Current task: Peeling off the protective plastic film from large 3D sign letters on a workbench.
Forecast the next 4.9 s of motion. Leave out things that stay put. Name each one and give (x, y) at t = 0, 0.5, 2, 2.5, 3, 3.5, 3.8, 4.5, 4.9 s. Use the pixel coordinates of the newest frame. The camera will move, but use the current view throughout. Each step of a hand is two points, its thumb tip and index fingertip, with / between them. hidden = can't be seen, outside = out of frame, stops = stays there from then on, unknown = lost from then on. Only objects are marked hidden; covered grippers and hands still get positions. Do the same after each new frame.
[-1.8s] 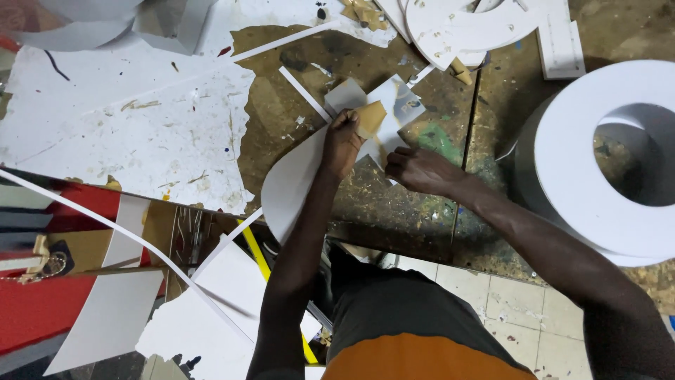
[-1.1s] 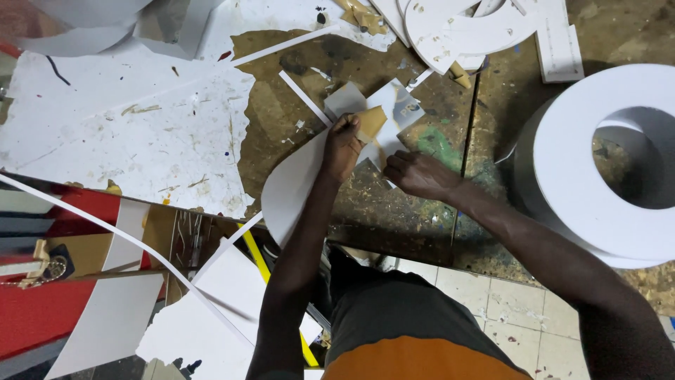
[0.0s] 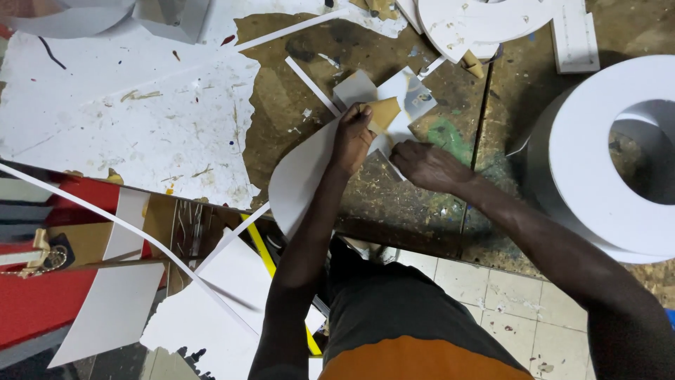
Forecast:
brown protective film: (384, 113) (383, 111) (383, 112) (383, 113) (392, 114) (380, 106) (366, 106) (369, 99) (356, 84)
left hand: (367, 110)/(370, 113) (367, 108)/(368, 111) (370, 107)/(371, 110) (371, 106)/(374, 109) (390, 155)/(383, 135) (380, 113)/(372, 123) (362, 107)/(364, 110) (381, 110)/(371, 116) (365, 87)/(359, 107)
right hand: (405, 163)/(400, 160) (399, 165)/(397, 165) (400, 166)/(395, 163) (394, 155)/(392, 152) (394, 145)/(385, 133) (401, 118)/(398, 115) (385, 119)/(392, 101) (376, 99)/(378, 101) (394, 108)/(397, 73)

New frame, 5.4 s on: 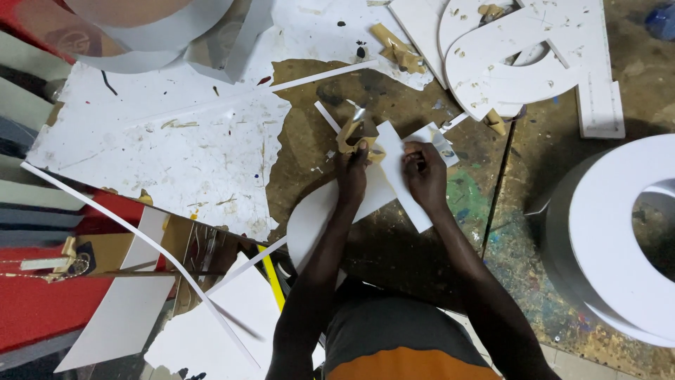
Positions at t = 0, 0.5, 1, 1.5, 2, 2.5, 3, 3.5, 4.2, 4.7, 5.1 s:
brown protective film: (356, 137) (343, 144) (376, 147) (449, 145) (423, 161) hidden hidden hidden hidden hidden hidden
left hand: (366, 139)/(362, 136) (335, 144)/(340, 137) (394, 155)/(395, 158) (367, 156)/(371, 149) (356, 162)/(360, 152) (360, 163)/(359, 152) (360, 162)/(359, 153) (360, 163)/(359, 155) (359, 163)/(359, 156) (359, 166)/(359, 158) (367, 163)/(368, 154)
right hand: (411, 156)/(405, 148) (412, 159)/(404, 150) (411, 165)/(404, 130) (444, 153)/(448, 131) (403, 154)/(406, 162) (377, 160)/(371, 150) (380, 170)/(370, 155) (379, 174)/(368, 157) (379, 165)/(376, 155) (369, 165)/(376, 157) (373, 163)/(378, 154)

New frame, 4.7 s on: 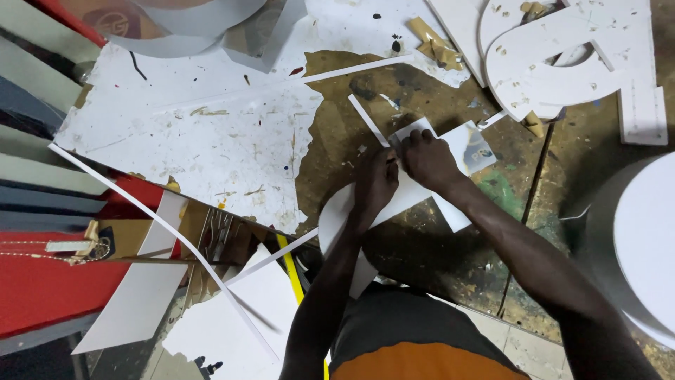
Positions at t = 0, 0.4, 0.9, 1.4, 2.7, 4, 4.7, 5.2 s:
brown protective film: hidden hidden (427, 157) (421, 166) (429, 177) (447, 169) (447, 174) (466, 193)
left hand: (394, 163)/(395, 154) (402, 161)/(405, 151) (406, 163)/(411, 157) (410, 161)/(408, 164) (392, 158)/(403, 149) (402, 154)/(407, 157) (405, 163)/(408, 163) (426, 197)/(426, 198)
right hand: (404, 162)/(411, 155) (409, 160)/(414, 151) (421, 163)/(418, 154) (412, 172)/(412, 161) (416, 175)/(408, 168) (432, 161)/(429, 155) (434, 163)/(432, 159) (449, 189)/(446, 184)

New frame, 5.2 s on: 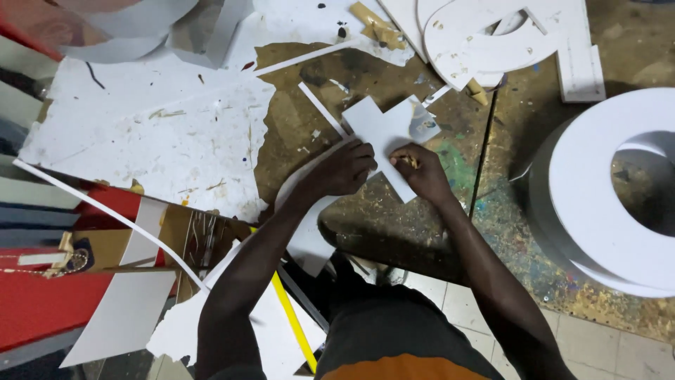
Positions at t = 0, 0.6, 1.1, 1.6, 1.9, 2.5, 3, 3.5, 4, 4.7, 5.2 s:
white sign letter t: (346, 169) (347, 163) (353, 165) (413, 176) (414, 173) (411, 170) (409, 168) stops
brown protective film: (409, 161) (401, 176) (434, 165) (467, 153) (460, 155) (446, 159) (435, 162) (418, 163) (405, 159) (407, 184) (466, 181)
left hand: (372, 169)/(373, 171) (371, 177)/(371, 175) (394, 174)/(385, 169) (430, 174)/(430, 148) (435, 177)/(427, 148) (422, 177)/(425, 147) (420, 162)/(424, 160) (405, 174)/(402, 127) (400, 173)/(398, 111) (385, 155)/(402, 133) (398, 175)/(402, 134)
right hand: (393, 160)/(390, 154) (389, 170)/(390, 158) (393, 180)/(398, 164) (460, 152)/(449, 140) (442, 159)/(437, 152) (433, 164)/(441, 158) (430, 162)/(429, 155) (414, 161)/(416, 163) (409, 157)/(407, 162) (415, 165)/(410, 172) (486, 152)/(485, 153)

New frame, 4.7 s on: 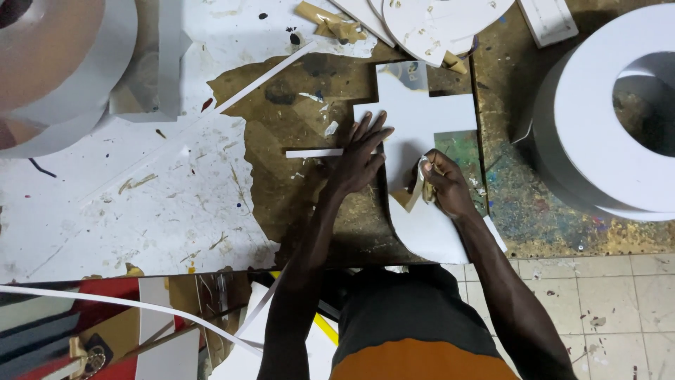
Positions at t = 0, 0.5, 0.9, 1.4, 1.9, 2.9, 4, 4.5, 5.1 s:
white sign letter t: (409, 165) (410, 164) (412, 165) (412, 162) (413, 163) (414, 170) (427, 171) (424, 170) (414, 168)
brown protective film: (420, 184) (485, 166) hidden hidden hidden hidden (473, 172) (492, 169) (479, 175)
left hand: (384, 158)/(395, 131) (405, 176)/(395, 132) (416, 178)/(412, 156) (431, 183)/(421, 154) (432, 183)/(422, 154) (440, 175)/(434, 155) (446, 162)/(444, 160) (446, 164)/(442, 165) (432, 167)/(434, 156)
right hand: (422, 162)/(418, 170) (497, 132)/(496, 132) (448, 170)/(441, 159) (443, 166)/(437, 158) (443, 166)/(439, 155) (442, 171)/(437, 157) (467, 169)/(461, 162) (485, 166)/(479, 161) (473, 169)/(465, 166)

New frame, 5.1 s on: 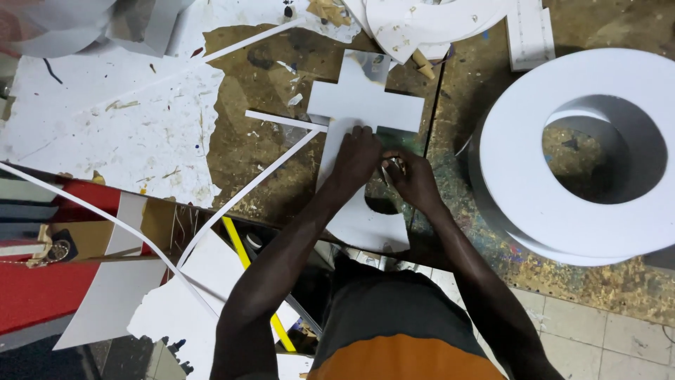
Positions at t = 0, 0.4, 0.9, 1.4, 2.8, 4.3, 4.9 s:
white sign letter t: (353, 152) (351, 152) (348, 152) (348, 151) (342, 152) (350, 145) (347, 138)
brown protective film: (391, 167) (394, 161) (372, 150) hidden (366, 156) (483, 173) (413, 204)
left hand: (370, 156)/(374, 146) (376, 152)/(369, 139) (359, 149)/(360, 142) (360, 154)/(363, 146) (342, 143)/(347, 140) (341, 142)/(349, 138) (356, 181)/(366, 179)
right hand: (386, 159)/(381, 155) (389, 152)/(384, 148) (373, 148)/(367, 142) (369, 149)/(372, 146) (359, 155)/(360, 154) (517, 124)/(506, 128) (400, 197)/(394, 190)

